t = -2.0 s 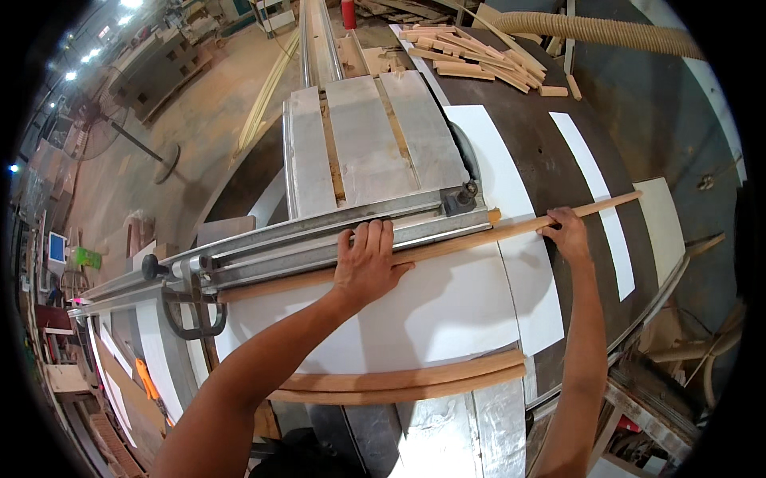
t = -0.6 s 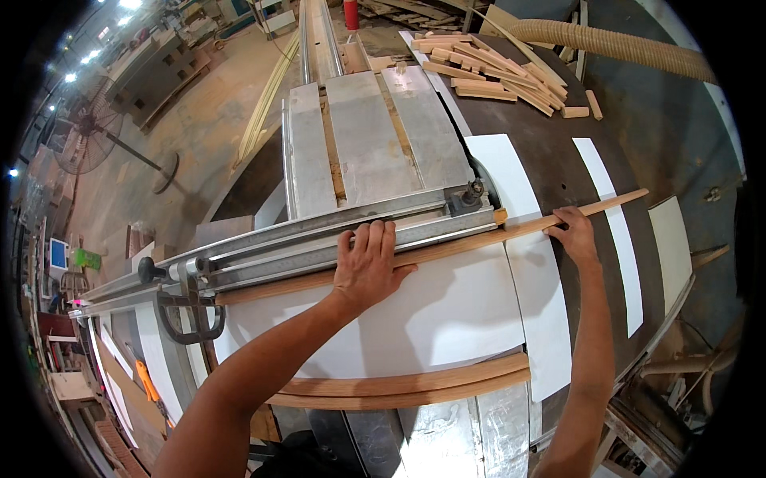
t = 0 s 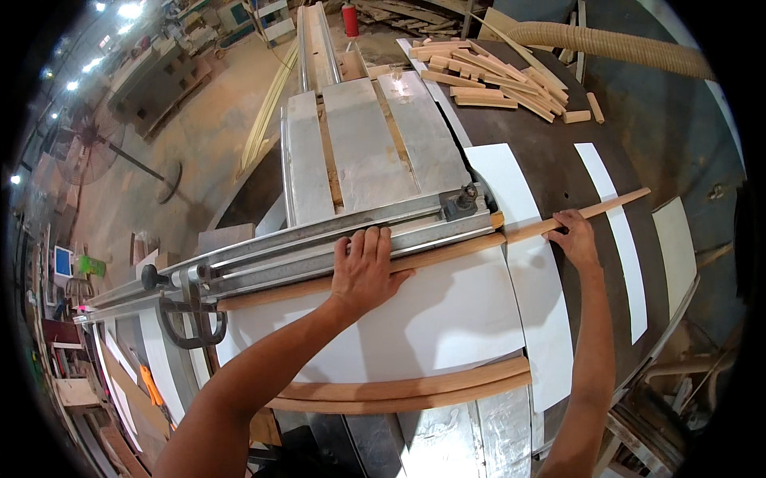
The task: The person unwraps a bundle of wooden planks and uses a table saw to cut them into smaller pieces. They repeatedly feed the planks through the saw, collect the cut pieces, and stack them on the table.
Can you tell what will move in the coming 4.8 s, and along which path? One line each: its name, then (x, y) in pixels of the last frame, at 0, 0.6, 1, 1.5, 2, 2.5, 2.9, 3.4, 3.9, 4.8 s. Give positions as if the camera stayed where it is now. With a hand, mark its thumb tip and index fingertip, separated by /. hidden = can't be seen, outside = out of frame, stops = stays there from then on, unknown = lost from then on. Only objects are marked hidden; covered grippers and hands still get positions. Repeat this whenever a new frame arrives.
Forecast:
wooden strip: (365, 271) (362, 270) (350, 279) (352, 281) (360, 289) (374, 380) (368, 388) stops
wooden strip: (584, 213) (591, 233) (602, 270) (610, 289) (550, 310) (436, 317) (390, 303) (406, 290) (394, 289) (384, 290)
sliding saw table with metal fence: (383, 226) (383, 221) (386, 223) (386, 229) (389, 241) (389, 241) (389, 241) (390, 251) stops
left hand: (408, 276)/(384, 230) (408, 272)/(386, 227) (413, 272)/(393, 228) (412, 274)/(397, 231) (389, 338)/(382, 293) (411, 429)/(410, 389) (379, 413)/(379, 384) (340, 320)/(319, 266) (340, 307)/(323, 265) (373, 302)/(360, 257)
right hand: (549, 236)/(557, 215) (558, 253)/(569, 231) (577, 287)/(587, 266) (595, 309)/(603, 280) (519, 336)/(533, 307) (375, 324)/(391, 304) (366, 319)/(379, 296) (442, 284)/(455, 282) (436, 279)/(442, 282) (417, 286)/(443, 279)

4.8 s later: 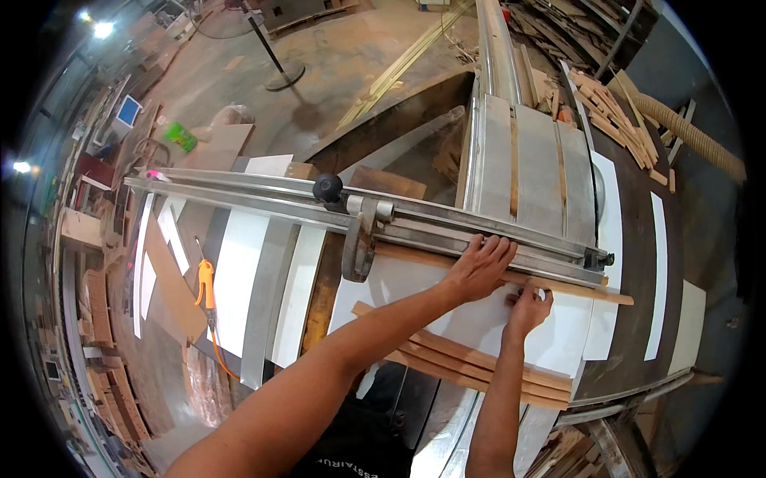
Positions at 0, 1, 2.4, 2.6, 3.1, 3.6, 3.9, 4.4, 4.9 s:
wooden strip: (509, 276) (525, 334) (548, 346) (494, 324) (467, 292) (464, 274) (466, 267) (466, 262) (470, 262)
metal flip stop: (358, 245) (358, 245) (372, 175) (378, 164) stops
left hand: (502, 283)/(512, 246) (509, 361)/(507, 347) (381, 117)/(381, 120) (440, 215)/(426, 162) (428, 290)/(437, 278) (432, 282)/(434, 264) (423, 269)/(429, 260) (459, 271)/(470, 230) (464, 271)/(468, 232)
right hand: (531, 282)/(545, 285) (546, 332)/(561, 321) (630, 372)/(624, 368) (552, 330)/(549, 326) (527, 296)/(541, 310) (533, 277)/(561, 298) (533, 279)/(557, 294) (538, 274)/(546, 280) (543, 274)/(558, 286)

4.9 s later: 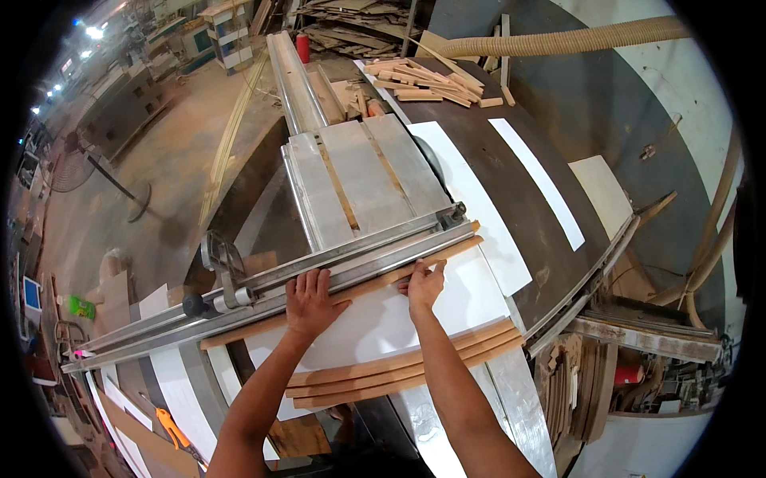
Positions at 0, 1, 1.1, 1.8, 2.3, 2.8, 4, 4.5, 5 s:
right hand: (421, 261)/(444, 259) (416, 255)/(439, 254) (416, 255)/(439, 254) (417, 253)/(436, 252) (415, 252)/(436, 250) (414, 253)/(437, 249) (419, 243)/(432, 242) (426, 245)/(437, 246) (429, 256)/(447, 253)

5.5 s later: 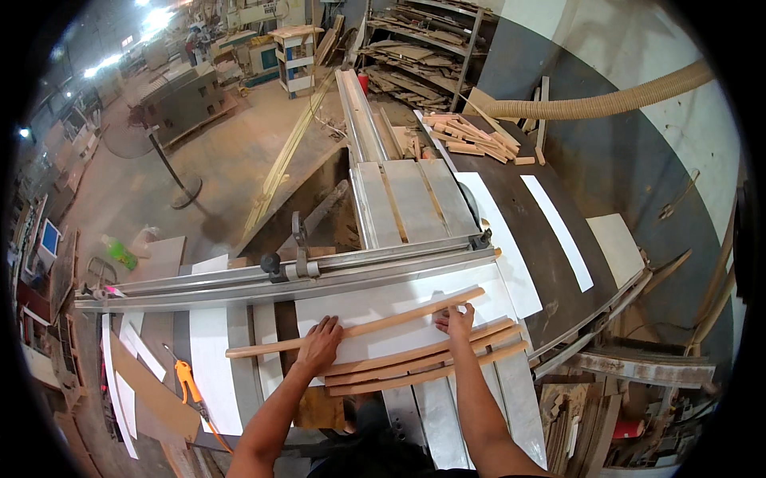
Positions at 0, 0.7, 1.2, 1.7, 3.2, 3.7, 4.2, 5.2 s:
wooden strip: (359, 329) (349, 379) (242, 370) (543, 306) (435, 279) (434, 279) (427, 281) (428, 281)
metal flip stop: (299, 240) (299, 240) (299, 240) (288, 240) (306, 297) stops
left hand: (337, 339)/(339, 329) (273, 400)/(269, 394) (270, 381)/(270, 375) (314, 239)/(289, 211) (386, 291)/(378, 264) (387, 293)/(377, 264) (379, 291)/(376, 265) (403, 293)/(387, 264)
right hand: (451, 304)/(465, 303) (460, 338)/(495, 319) (386, 397)/(398, 375) (507, 321)/(521, 312) (418, 287)/(443, 281) (442, 276)/(457, 275) (439, 278)/(459, 277) (458, 272)/(475, 272)

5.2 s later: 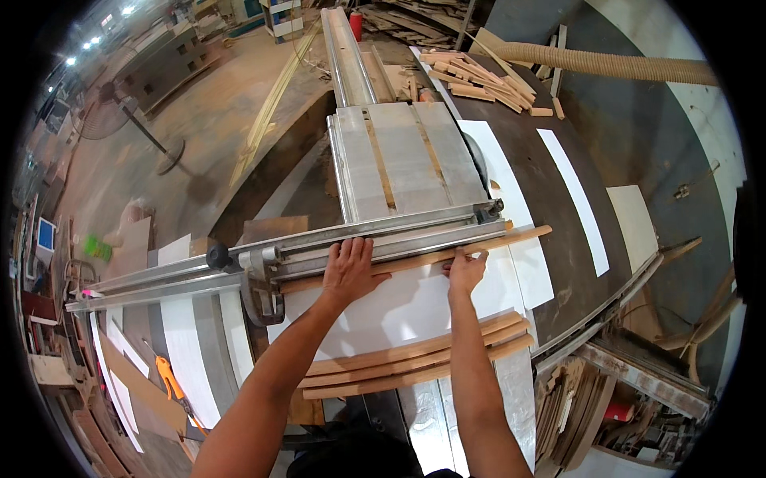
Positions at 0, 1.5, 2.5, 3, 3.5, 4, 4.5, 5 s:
wooden strip: (421, 259) (426, 253) (425, 250) (418, 251) (400, 253) (399, 254) (398, 257) (401, 271)
sliding saw table with metal fence: (410, 225) (416, 229) (417, 228) (419, 230) (416, 226) (411, 225) (408, 225) (418, 249)
right hand: (459, 248)/(480, 247) (457, 242)/(479, 242) (456, 241)/(479, 239) (454, 239)/(475, 237) (453, 235)/(475, 234) (456, 235)/(472, 233) (461, 238)/(479, 236) (463, 259)/(480, 254)

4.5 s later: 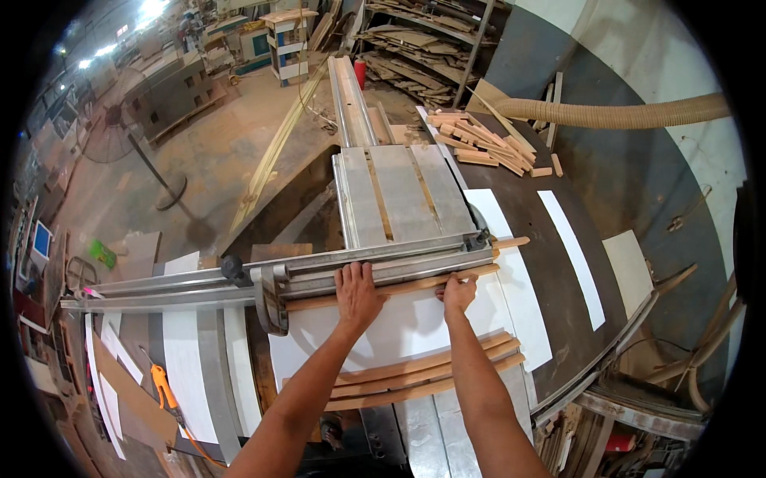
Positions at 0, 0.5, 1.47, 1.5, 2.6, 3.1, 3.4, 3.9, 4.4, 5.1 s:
wooden strip: (414, 364) (414, 364) (444, 423) (443, 424) outside outside outside outside stops
wooden strip: (396, 288) (399, 301) (434, 407) (432, 409) outside outside outside outside outside outside
wooden strip: (418, 376) (418, 376) (447, 431) (446, 432) outside outside outside outside outside outside
wooden strip: (423, 390) (423, 390) (450, 437) (448, 439) outside outside outside outside outside outside
sliding saw table with metal fence: (407, 253) (415, 266) (422, 283) stops
left hand: (386, 293)/(371, 271) (383, 312)/(374, 277) (406, 445)/(416, 421) (405, 450)/(415, 426) outside outside outside outside outside outside
right hand: (454, 274)/(472, 274) (457, 293)/(472, 290) (424, 448)/(440, 439) (423, 450)/(440, 440) outside outside outside outside outside outside

